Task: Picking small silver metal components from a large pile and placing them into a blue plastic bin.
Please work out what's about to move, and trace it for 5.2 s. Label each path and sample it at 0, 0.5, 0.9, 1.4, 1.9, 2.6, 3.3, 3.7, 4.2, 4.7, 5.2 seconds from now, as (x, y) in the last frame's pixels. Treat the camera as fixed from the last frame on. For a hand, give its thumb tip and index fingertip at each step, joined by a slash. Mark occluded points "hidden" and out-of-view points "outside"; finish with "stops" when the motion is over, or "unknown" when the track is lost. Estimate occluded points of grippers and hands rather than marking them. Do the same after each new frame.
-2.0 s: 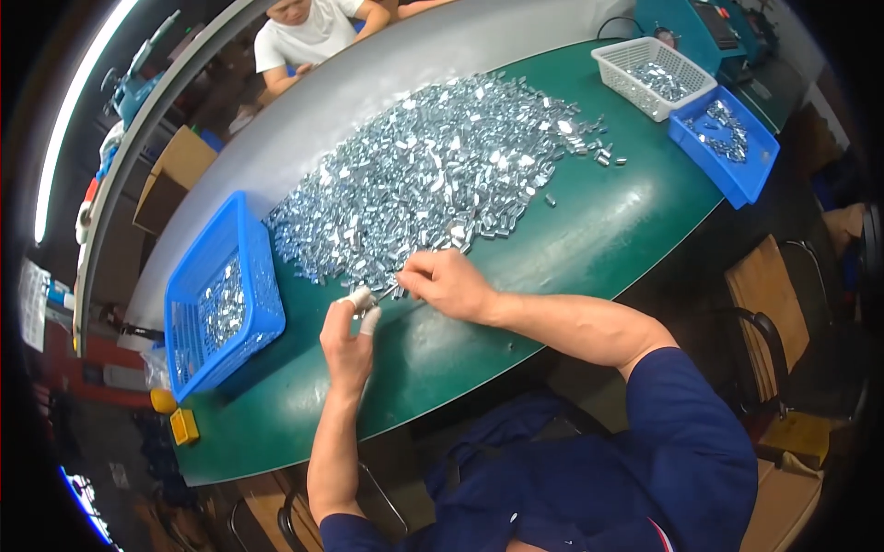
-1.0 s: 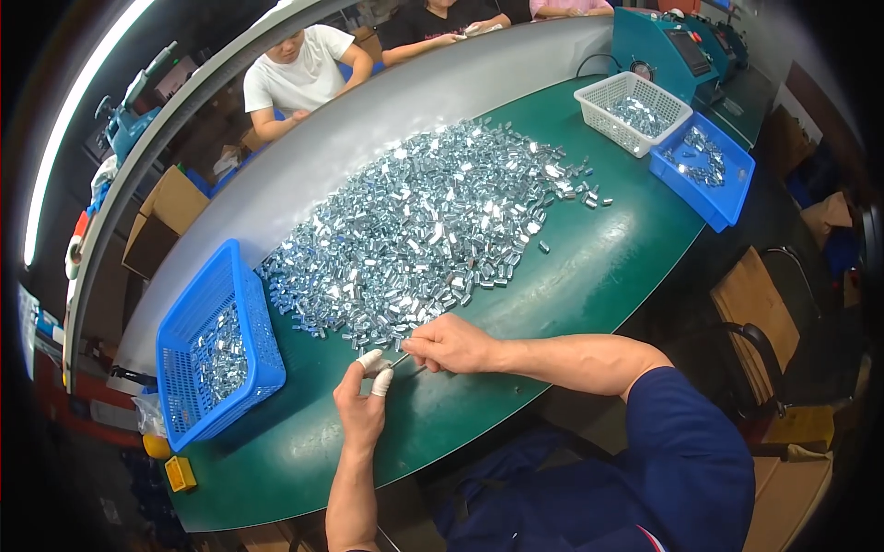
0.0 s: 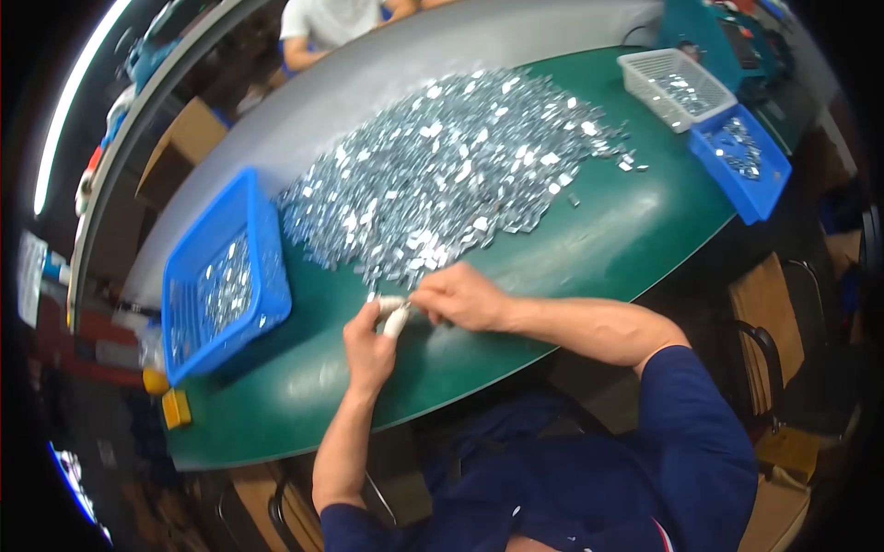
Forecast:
thin metal rod: (410, 302) (399, 280) (396, 301) (396, 293) (406, 302) (404, 304) (400, 284) (401, 297) (407, 306) (389, 308) (396, 263)
small silver metal sleeve: hidden (376, 302) (363, 313) (379, 304) (392, 310) (400, 307) hidden hidden hidden hidden hidden
left hand: (402, 313)/(398, 305) (278, 285)/(264, 273) (360, 319)/(356, 309) (376, 311)/(368, 300) (393, 318)/(383, 309) (399, 318)/(392, 303) (368, 312)/(360, 301) (387, 317)/(382, 308) (405, 317)/(397, 309) (381, 318)/(374, 307) (268, 285)/(263, 274)
right hand: (413, 297)/(426, 315) (422, 268)/(423, 277) (415, 292)/(416, 294) (415, 284)/(418, 291) (409, 289)/(427, 309) (407, 296)/(416, 305) (413, 272)/(423, 284) (416, 283)/(425, 289) (410, 297)/(427, 314) (398, 299)/(412, 319) (418, 261)/(420, 275)

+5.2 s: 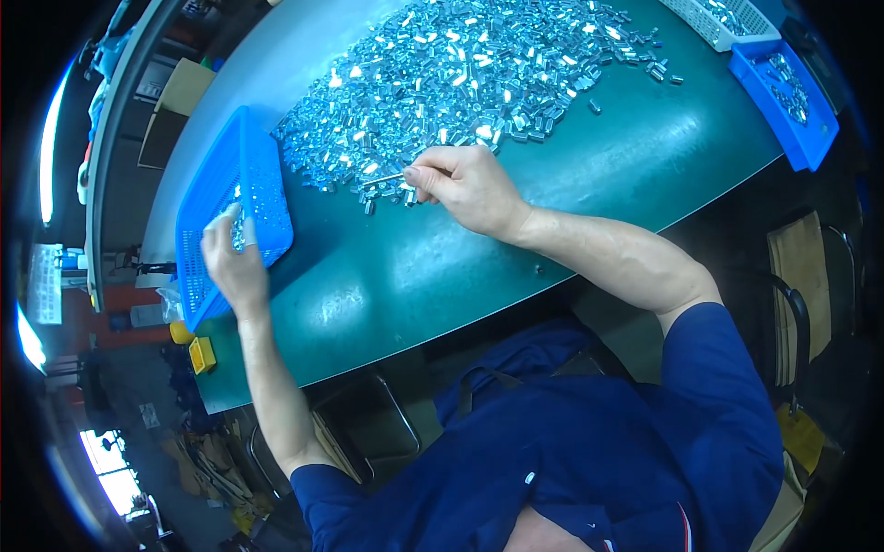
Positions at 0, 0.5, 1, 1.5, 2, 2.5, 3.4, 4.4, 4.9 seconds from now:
thin metal rod: (384, 178) (389, 216) (390, 202) (399, 207) (397, 222) (413, 136) (396, 205) (396, 214) (385, 182)
small silver metal sleeve: (369, 207) (370, 213) (369, 209) (385, 215) (392, 227) hidden hidden hidden hidden
left hand: (259, 218)/(252, 208) (365, 216)/(359, 197) (361, 216)/(355, 205) (384, 223)/(379, 207) (392, 233)/(387, 220) (309, 209)/(295, 192) (369, 208)/(369, 195) (389, 221)/(387, 212) (258, 228)/(259, 222)
right hand: (407, 174)/(414, 189) (404, 205)/(418, 214) (407, 186)/(415, 198) (404, 185)/(422, 212) (397, 205)/(418, 234) (440, 116)/(439, 155) (405, 189)/(418, 208) (401, 200)/(422, 230) (408, 181)/(411, 192)

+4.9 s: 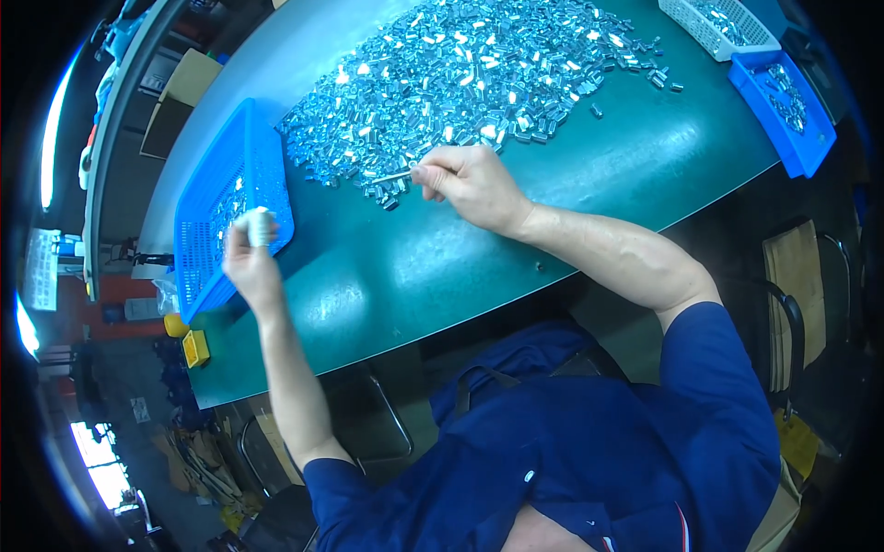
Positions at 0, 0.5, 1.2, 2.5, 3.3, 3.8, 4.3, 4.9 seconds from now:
thin metal rod: (392, 177) (406, 195) (405, 204) (401, 179) (401, 202) (399, 206) (403, 206) (401, 214)
small silver metal sleeve: hidden hidden hidden (384, 201) (392, 208) (392, 211) (400, 210) (387, 223)
left hand: (262, 218)/(263, 212) (390, 220)/(383, 210) (400, 220)/(391, 211) (317, 210)/(311, 191) (391, 221)/(385, 205) (395, 220)/(388, 205) (406, 220)/(399, 208) (388, 232)/(379, 222)
right hand: (415, 176)/(417, 187) (421, 188)/(430, 188) (417, 192)/(428, 203) (417, 170)/(421, 183) (412, 201)/(418, 195) (408, 204)/(426, 202) (406, 202)/(424, 213) (403, 200)/(428, 219)

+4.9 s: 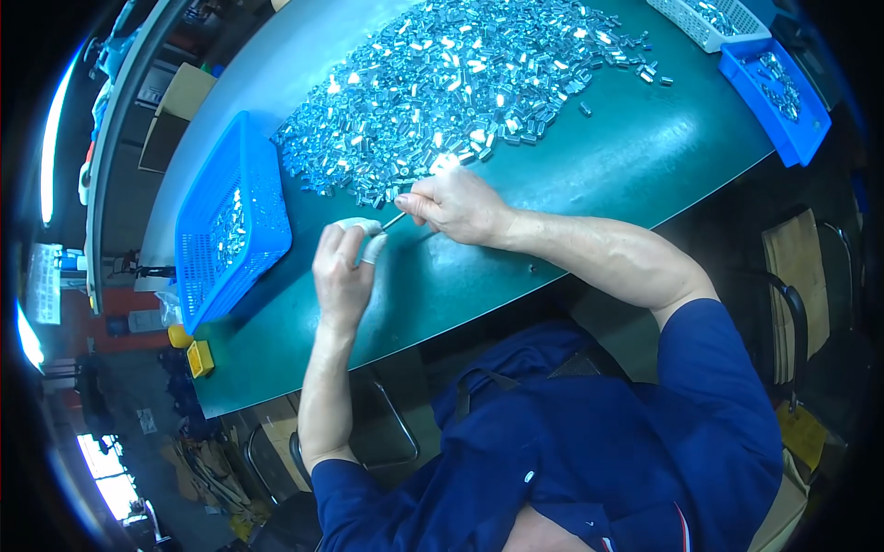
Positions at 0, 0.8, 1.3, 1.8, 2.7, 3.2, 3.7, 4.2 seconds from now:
thin metal rod: (394, 221) (384, 185) (387, 217) (388, 210) (398, 227) (392, 186) (393, 216) (400, 216)
small silver metal sleeve: hidden hidden (367, 214) (373, 218) (391, 231) hidden hidden hidden
left hand: (382, 239)/(373, 230) (357, 218)/(349, 204) (372, 227)/(368, 214) (369, 224)/(364, 214) (388, 236)/(385, 223) (227, 228)/(218, 219) (375, 232)/(372, 217) (386, 234)/(381, 224)
right hand: (395, 208)/(421, 224) (407, 177)/(417, 186) (404, 205)/(416, 206) (403, 198)/(414, 199) (400, 215)/(417, 230) (408, 166)/(425, 200) (407, 203)/(429, 211) (409, 204)/(422, 206)

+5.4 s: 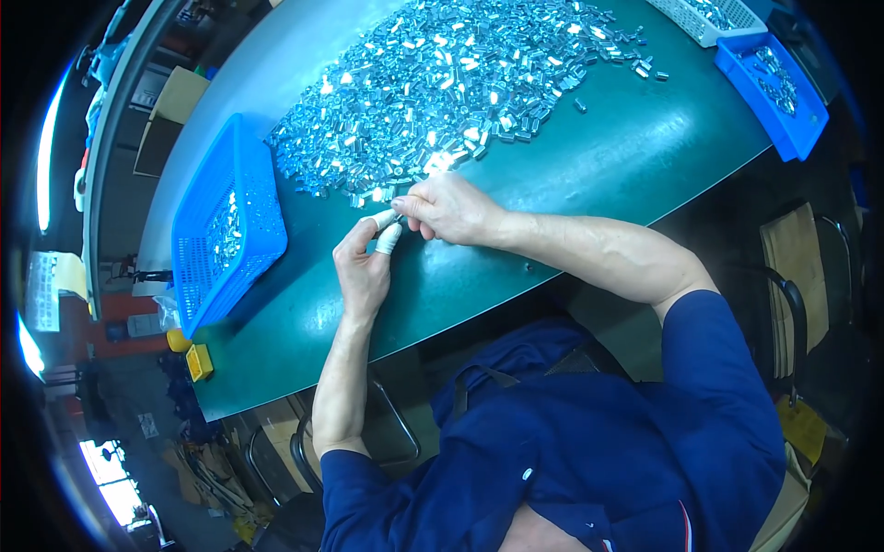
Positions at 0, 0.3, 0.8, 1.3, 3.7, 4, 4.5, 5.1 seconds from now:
thin metal rod: (399, 217) (380, 217) (384, 190) (386, 212) (387, 199) (394, 201) (396, 211) (390, 177)
small silver metal sleeve: (395, 221) (361, 233) hidden hidden hidden hidden hidden hidden
small silver metal sleeve: hidden hidden hidden hidden (371, 212) (384, 211) (394, 216) hidden
left hand: (400, 228)/(394, 212) (357, 242)/(352, 228) (329, 220)/(327, 201) (349, 224)/(345, 205) (363, 222)/(360, 213) (382, 223)/(377, 212) (399, 225)/(392, 215) (267, 237)/(261, 230)
right hand: (396, 202)/(419, 229) (394, 202)/(413, 211) (402, 175)/(412, 188) (400, 197)/(413, 205) (404, 186)/(412, 189) (404, 189)/(412, 198) (395, 199)/(419, 225) (408, 168)/(415, 184)

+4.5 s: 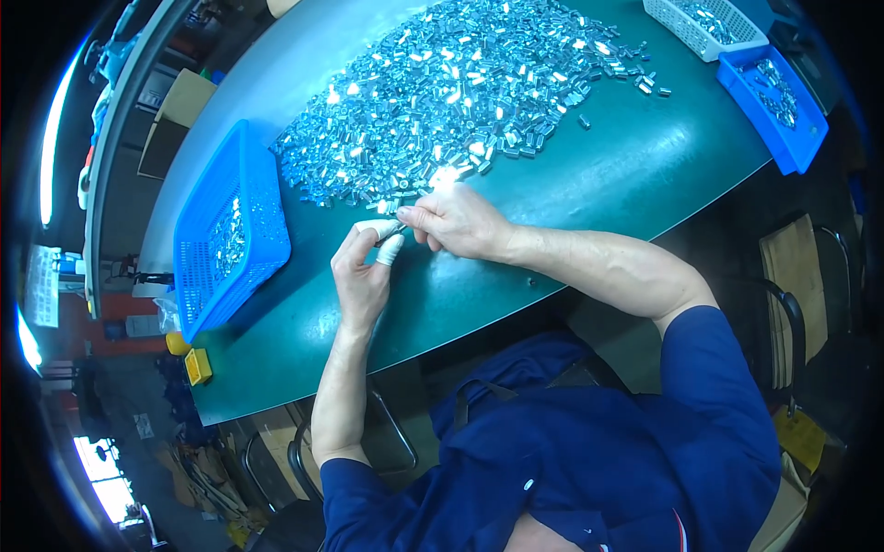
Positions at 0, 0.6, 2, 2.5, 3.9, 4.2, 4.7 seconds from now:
thin metal rod: (401, 225) (394, 192) (402, 225) (403, 233) (396, 199) (402, 209) (404, 215)
left hand: (403, 239)/(396, 229) (271, 247)/(265, 240) (390, 244)/(385, 233) (403, 243)/(396, 228) (395, 232)/(386, 221) stops
right hand: (399, 214)/(423, 240) (413, 183)/(419, 199) (411, 210)/(422, 218) (403, 219)/(427, 239) (413, 187)/(420, 198) (414, 196)/(426, 201) (410, 204)/(427, 220)

